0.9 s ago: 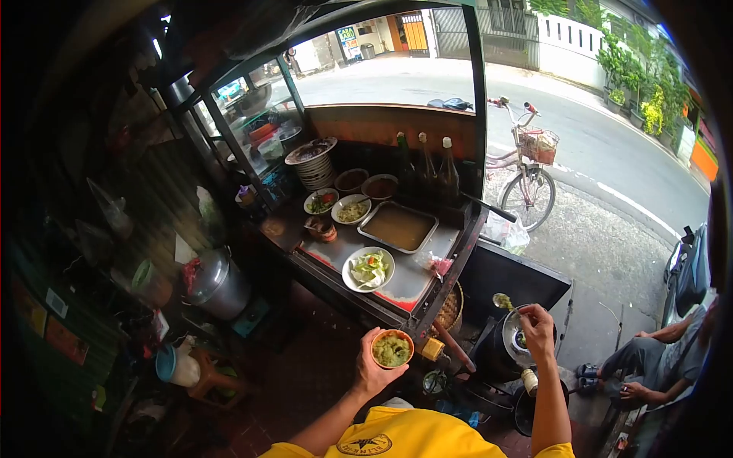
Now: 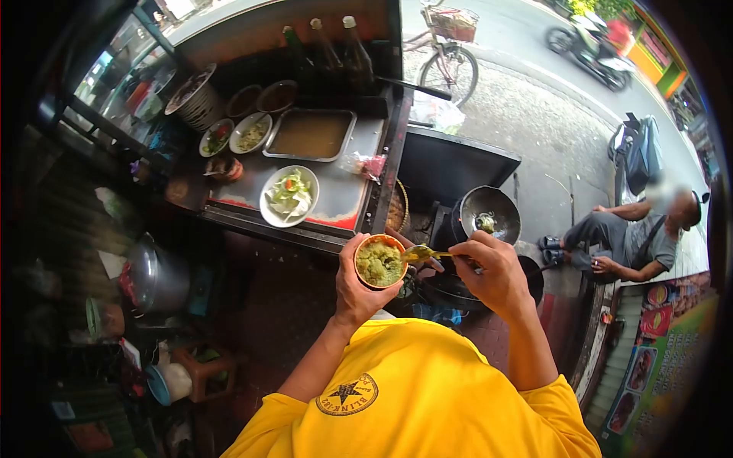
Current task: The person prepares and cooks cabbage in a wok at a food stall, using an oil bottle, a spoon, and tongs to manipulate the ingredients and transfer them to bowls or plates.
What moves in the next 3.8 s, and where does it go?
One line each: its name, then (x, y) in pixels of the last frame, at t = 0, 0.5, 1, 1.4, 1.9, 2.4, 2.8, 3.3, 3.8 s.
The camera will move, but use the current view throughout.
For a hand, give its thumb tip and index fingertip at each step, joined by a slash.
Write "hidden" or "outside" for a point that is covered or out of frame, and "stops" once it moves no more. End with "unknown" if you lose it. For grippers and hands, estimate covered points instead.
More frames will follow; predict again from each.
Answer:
orange cup of green paste: (380, 262) (387, 253) (388, 248) (376, 249) (402, 258) (400, 256) (402, 252) (370, 259) (337, 300)
metal spoon: (433, 253) (427, 257) (415, 236) (441, 246) (441, 247) (426, 265) (442, 243) (519, 202) (501, 216)
left hand: (399, 282)/(363, 237) (405, 275)/(367, 227) (411, 272)/(365, 219) (398, 271)/(349, 219) (415, 280)/(390, 228) (412, 279)/(390, 225) (415, 276)/(389, 220) (387, 279)/(347, 233) (358, 314)/(304, 283)
right hand: (460, 257)/(458, 250) (448, 260)/(445, 258) (439, 250)/(436, 241) (466, 266)/(460, 257) (464, 260)/(460, 254) (449, 265)/(446, 258) (470, 247)/(466, 241) (526, 216)/(527, 209) (508, 228)/(508, 219)

